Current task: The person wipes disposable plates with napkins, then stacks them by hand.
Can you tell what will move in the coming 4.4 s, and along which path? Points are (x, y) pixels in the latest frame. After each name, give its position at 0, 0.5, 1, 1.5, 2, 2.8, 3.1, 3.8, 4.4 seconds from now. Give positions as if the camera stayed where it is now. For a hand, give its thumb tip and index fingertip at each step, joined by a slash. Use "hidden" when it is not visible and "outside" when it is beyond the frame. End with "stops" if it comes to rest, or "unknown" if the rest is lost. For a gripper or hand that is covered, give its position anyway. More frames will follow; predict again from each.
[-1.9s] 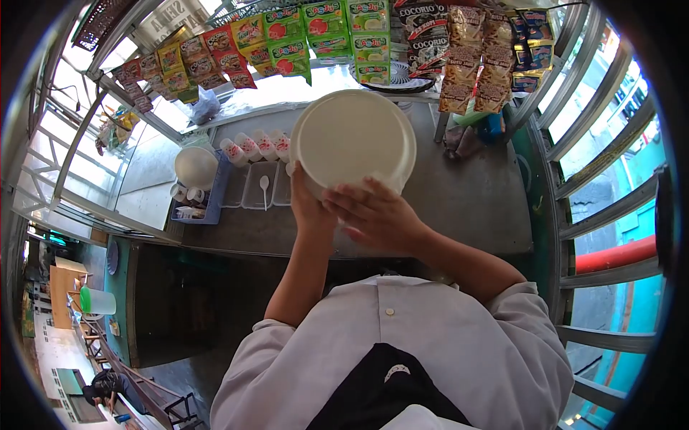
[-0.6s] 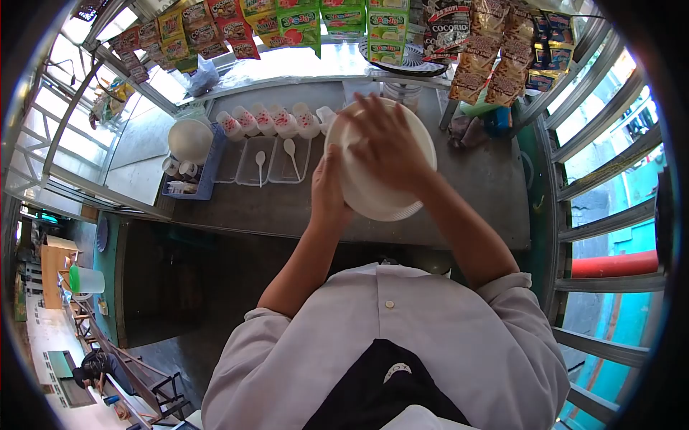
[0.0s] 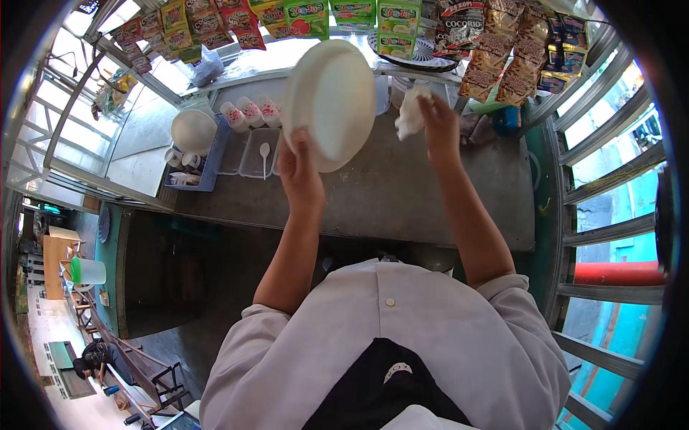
cream disposable plate: (329, 105) (358, 116) (368, 150) (346, 138) (282, 165) (165, 229) (172, 215) (234, 135) (234, 102)
large white disposable plate: (194, 130) (194, 130) (194, 130) (194, 130) (194, 130) (194, 130) (194, 130) (195, 132) (156, 102)
small crumpled white napkin: (411, 113) (446, 150) (438, 135) (373, 133) (302, 137) (235, 202) (201, 197) hidden hidden
left hand: (288, 134)/(298, 119) (344, 172)/(354, 165) (301, 168)/(303, 133) (305, 164)/(299, 144) (250, 191)/(233, 168) (140, 235)/(136, 232) (142, 218)/(138, 213) (161, 137)/(161, 132) (117, 126)/(115, 125)
right hand: (420, 96)/(415, 97) (461, 135)/(455, 121) (419, 135)/(418, 130) (323, 148)/(299, 126) (294, 133)/(274, 122) (228, 203)/(235, 201) (193, 208)/(199, 200) (245, 134)/(251, 132) (241, 111)/(250, 110)

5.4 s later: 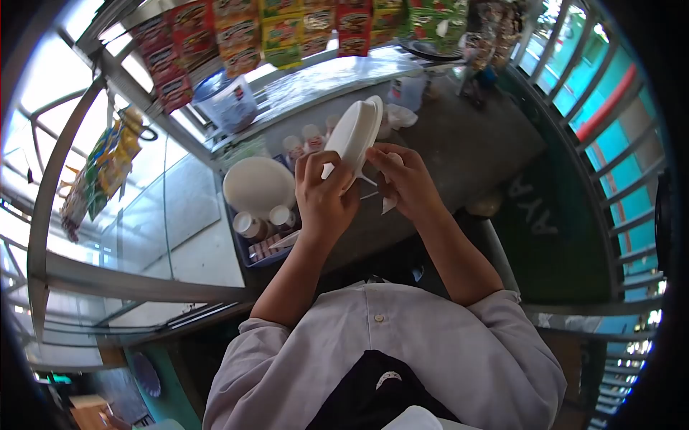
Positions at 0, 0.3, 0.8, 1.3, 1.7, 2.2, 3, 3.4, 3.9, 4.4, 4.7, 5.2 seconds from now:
large white disposable plate: (360, 140) (416, 132) (484, 119) (509, 131) (509, 158) (525, 122) (470, 117) (472, 122) (466, 111) (447, 158) (411, 197) (367, 226)
small white disposable plate: (344, 140) (413, 127) (497, 115) (522, 122) (513, 162) (488, 127) stops
small crumpled white napkin: (391, 183) (452, 177) (536, 163) (556, 157) (535, 146) (529, 122) (517, 86) (512, 98) (506, 113) (499, 129) (465, 123) (391, 117)
left hand: (348, 182)/(348, 178) (406, 169)/(408, 163) (498, 154)/(505, 150) (546, 163)/(542, 156) (532, 152)/(525, 134) (483, 117)/(474, 111) (482, 99)/(471, 93) (496, 102)/(483, 93) (496, 91)/(480, 85) (471, 131)/(461, 128) (438, 182)/(428, 185) (368, 225)/(360, 227)
right hand: (372, 150)/(358, 152) (438, 151)/(423, 147) (529, 139)/(516, 139) (553, 147)/(543, 143) (533, 144)/(529, 146) (558, 133)/(558, 136) (517, 88)/(514, 78) (494, 90)/(495, 85) (520, 100)/(517, 97) (496, 122)/(492, 121) (461, 113)/(456, 111) (396, 120)/(391, 115)

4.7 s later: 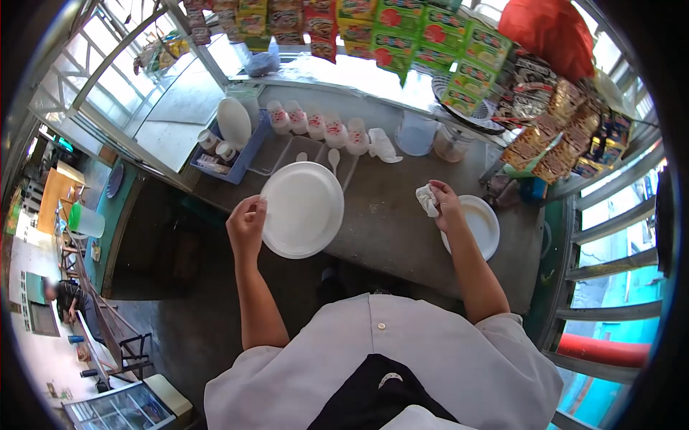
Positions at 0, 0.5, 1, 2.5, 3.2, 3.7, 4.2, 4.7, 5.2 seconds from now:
large white disposable plate: (301, 210) (245, 192) (291, 146) (422, 167) (445, 209) (441, 211) (438, 202) (423, 193) (418, 221)
small crumpled white napkin: (427, 200) (375, 141) (330, 116) hidden hidden hidden hidden hidden hidden
loose white napkin: (383, 146) (375, 145) (330, 117) (394, 179) (447, 196) (429, 209) stops
left hand: (264, 201)/(263, 198) (208, 186)/(210, 185) (256, 140)/(258, 131) (371, 153)/(394, 146) (407, 189)/(424, 183) (408, 220)/(409, 192) (402, 197)/(417, 180) (374, 211)/(397, 179) (392, 185)/(445, 232)
right hand: (432, 186)/(431, 181) (375, 147)/(377, 140) (333, 121)/(332, 111) (388, 224)/(379, 200) (426, 225)/(435, 195) (431, 229)/(423, 206) (434, 213)/(429, 185) (443, 237)/(437, 216) (429, 246)/(428, 223)

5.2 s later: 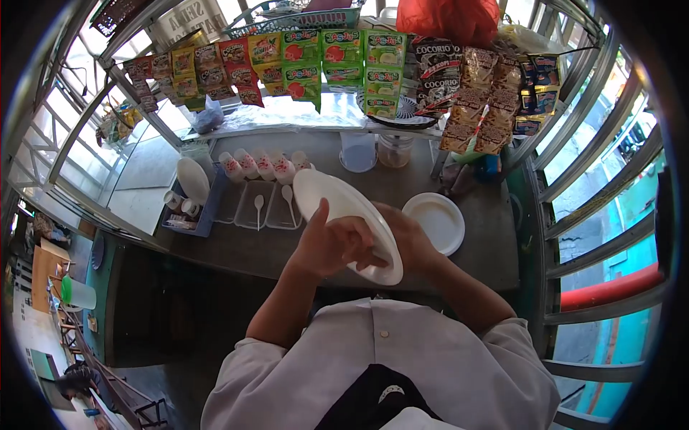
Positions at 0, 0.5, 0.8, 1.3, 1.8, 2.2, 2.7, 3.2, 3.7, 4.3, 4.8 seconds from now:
large white disposable plate: (348, 226) (326, 213) (371, 210) (359, 209) (350, 204) (356, 205) (359, 208) (349, 182) (329, 171) (381, 198) (370, 205)
loose white napkin: (358, 212) (352, 215) (317, 239) (338, 219) (319, 234) (315, 224) (326, 188) (316, 213) (403, 172) (359, 197) (333, 237)
left hand: (314, 200)/(370, 228) (261, 184)/(316, 167) (308, 223)/(329, 212) (301, 208)/(334, 187) (296, 202)/(334, 194) (335, 237)/(337, 198) (333, 248)/(350, 209) (293, 183)/(324, 173) (267, 185)/(291, 161) (340, 224)/(357, 202) (316, 200)/(353, 195)
right hand: (370, 247)/(360, 226) (363, 243)/(351, 233) (337, 264)/(315, 257) (359, 237)/(334, 227) (344, 252)/(330, 242) (342, 236)/(318, 211) (339, 207)/(327, 192) (337, 255)/(323, 252) (396, 196)/(395, 193) (374, 195)/(367, 185) (355, 261)/(343, 255)

